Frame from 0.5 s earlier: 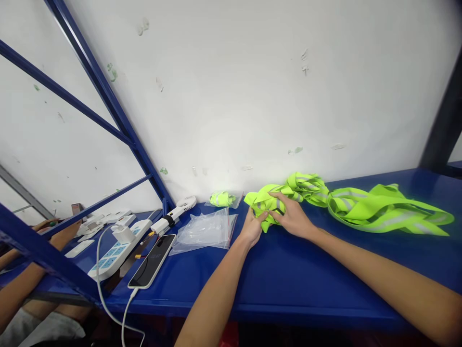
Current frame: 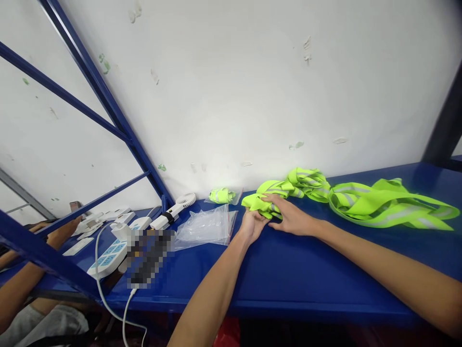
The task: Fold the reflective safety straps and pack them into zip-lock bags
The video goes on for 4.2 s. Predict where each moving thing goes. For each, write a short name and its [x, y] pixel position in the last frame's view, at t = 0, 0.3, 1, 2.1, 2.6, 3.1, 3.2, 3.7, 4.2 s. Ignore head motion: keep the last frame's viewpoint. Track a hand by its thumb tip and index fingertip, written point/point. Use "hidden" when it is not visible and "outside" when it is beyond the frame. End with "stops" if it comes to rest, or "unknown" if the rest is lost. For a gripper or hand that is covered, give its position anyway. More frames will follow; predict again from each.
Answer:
neon yellow reflective strap: [261, 205] [267, 200] [274, 205] [260, 215] [266, 219] [265, 218] [265, 219] [272, 211] [270, 213]
clear zip-lock bag: [205, 227] [205, 227] [205, 225] [209, 220] [216, 218] [221, 218] [222, 219] [235, 205] [235, 209]
left hand: [261, 219]/[261, 202] [266, 216]/[264, 198] [235, 220]/[232, 211] [235, 209]/[238, 196] [254, 215]/[259, 202] [259, 215]/[258, 197] [262, 217]/[260, 198] [266, 225]/[260, 195] [265, 221]/[259, 195]
right hand: [271, 221]/[260, 200] [272, 207]/[270, 192] [275, 211]/[267, 197] [260, 217]/[257, 207] [257, 214]/[255, 207] [257, 213]/[255, 203] [259, 214]/[256, 207] [268, 209]/[267, 197] [264, 211]/[263, 194]

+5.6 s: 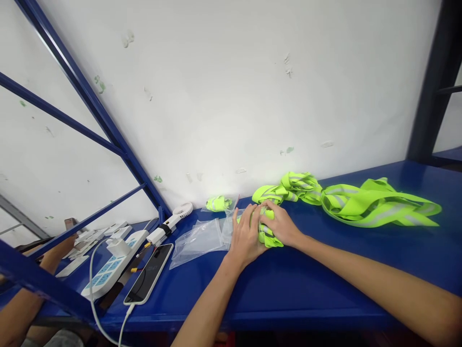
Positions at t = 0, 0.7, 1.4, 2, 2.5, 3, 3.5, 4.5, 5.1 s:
neon yellow reflective strap: [266, 229] [256, 226] [241, 229] [244, 241] [243, 246] [240, 245] [242, 243] [245, 245] [246, 243]
clear zip-lock bag: [235, 227] [236, 226] [246, 231] [251, 237] [249, 241] [246, 238] [246, 236] [250, 236] [251, 235]
left hand: [273, 238]/[262, 208] [271, 237]/[258, 210] [280, 252]/[273, 219] [256, 205]/[262, 203] [254, 217]/[252, 226] [245, 208]/[243, 218] [246, 206]/[248, 212] [256, 214]/[254, 214] [252, 210]/[255, 213]
right hand: [260, 215]/[259, 212] [258, 228]/[251, 208] [260, 228]/[262, 231] [257, 212]/[253, 217] [266, 243]/[263, 231] [262, 208]/[261, 210] [255, 224]/[257, 222] [258, 221]/[262, 211] [258, 219]/[262, 225]

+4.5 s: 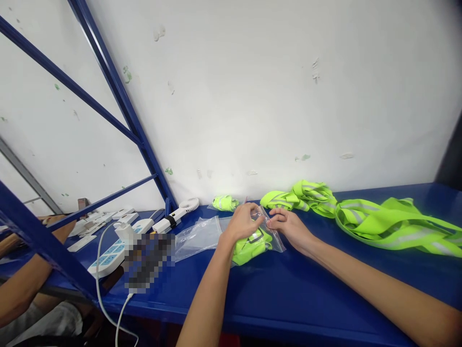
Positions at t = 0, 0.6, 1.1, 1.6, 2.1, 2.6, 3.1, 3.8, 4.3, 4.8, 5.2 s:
neon yellow reflective strap: [250, 247] [252, 245] [253, 244] [251, 244] [250, 242] [252, 242] [256, 242] [262, 235] [226, 182] [227, 192] [227, 192]
clear zip-lock bag: [257, 239] [258, 238] [256, 238] [255, 236] [253, 235] [255, 235] [257, 238] [263, 231] [230, 182] [230, 193] [230, 193]
neon yellow reflective strap: [279, 200] [279, 200] [279, 200] [279, 200] [279, 200] [279, 200] [279, 200] [279, 200] [279, 200] [275, 199] [271, 210]
left hand: [265, 217]/[263, 217] [262, 213]/[264, 217] [258, 208]/[259, 213] [252, 205]/[254, 211] [249, 204]/[251, 210] [254, 204]/[254, 211] [265, 211]/[260, 215] [249, 199]/[253, 200] [196, 205]/[199, 202] [228, 212]/[230, 212] [231, 213]/[233, 215]
right hand: [267, 224]/[271, 215] [267, 222]/[270, 230] [268, 221]/[270, 228] [269, 222]/[276, 233] [267, 221]/[273, 229] [268, 218]/[276, 230] [268, 217]/[282, 231] [274, 210]/[290, 227] [249, 172]/[243, 186] [278, 202]/[276, 191] [276, 222]/[273, 209]

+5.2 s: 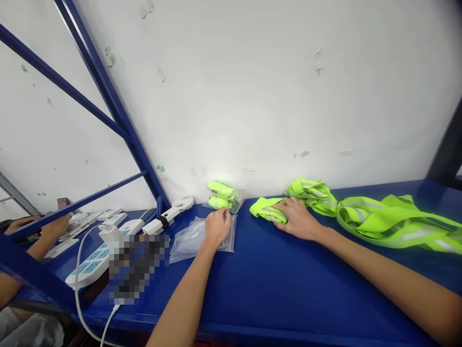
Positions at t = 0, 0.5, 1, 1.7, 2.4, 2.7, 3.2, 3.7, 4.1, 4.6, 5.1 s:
neon yellow reflective strap: [270, 209] [272, 212] [293, 214] [296, 235] [304, 263] [297, 267] [311, 268] [304, 272] [304, 272] [301, 272] [296, 270]
left hand: [228, 212]/[230, 214] [241, 213]/[246, 212] [264, 225]/[265, 203] [259, 207]/[258, 199] [269, 216]/[266, 210] [260, 210]/[259, 206] [276, 222]/[272, 212] [261, 217]/[263, 220] [259, 210]/[268, 225] [260, 219]/[263, 211] [247, 208]/[252, 200]
right hand: [275, 221]/[272, 207] [278, 205]/[278, 214] [290, 198]/[286, 195] [285, 216]/[272, 205] [288, 199]/[273, 210] [281, 226]/[269, 204] [280, 209]/[283, 218] [278, 211]/[273, 211] [279, 208]/[274, 212] [282, 205]/[268, 211] [277, 218]/[275, 203]

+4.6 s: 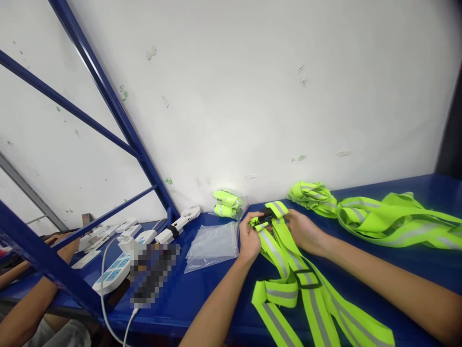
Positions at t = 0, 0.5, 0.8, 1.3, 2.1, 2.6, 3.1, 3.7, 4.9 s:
neon yellow reflective strap: [292, 270] [288, 267] [292, 268] [295, 261] [286, 261] [288, 246] [291, 251] [288, 242] [276, 241]
left hand: [261, 224]/[264, 216] [248, 214]/[254, 206] [255, 214]/[260, 208] [269, 223]/[261, 209] [261, 221]/[262, 210] [280, 227]/[278, 214] [270, 222]/[273, 210] [283, 231]/[277, 215] [265, 224]/[270, 219]
right hand: [281, 209]/[269, 216] [276, 222]/[274, 207] [280, 221]/[280, 211] [276, 214]/[278, 199] [276, 218]/[274, 208] [278, 214]/[274, 201] [280, 222]/[271, 202] [279, 212]/[277, 199] [281, 235]/[270, 221]

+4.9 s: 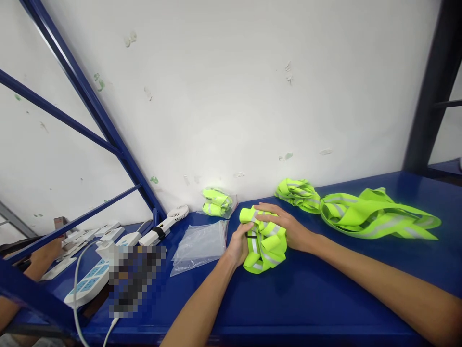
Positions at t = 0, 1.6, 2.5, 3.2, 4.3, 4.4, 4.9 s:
neon yellow reflective strap: [263, 239] [262, 223] [259, 233] [273, 217] [259, 230] [259, 230] [255, 236]
left hand: [253, 223]/[258, 218] [249, 216]/[248, 208] [247, 214]/[251, 222] [273, 243]/[274, 214] [248, 224]/[253, 215] [247, 221]/[251, 215] [246, 219]/[246, 222]
right hand: [268, 233]/[257, 220] [267, 226]/[261, 196] [261, 235]/[254, 210] [272, 209]/[276, 199] [270, 235]/[251, 212] [271, 234]/[251, 210] [267, 250]/[248, 225]

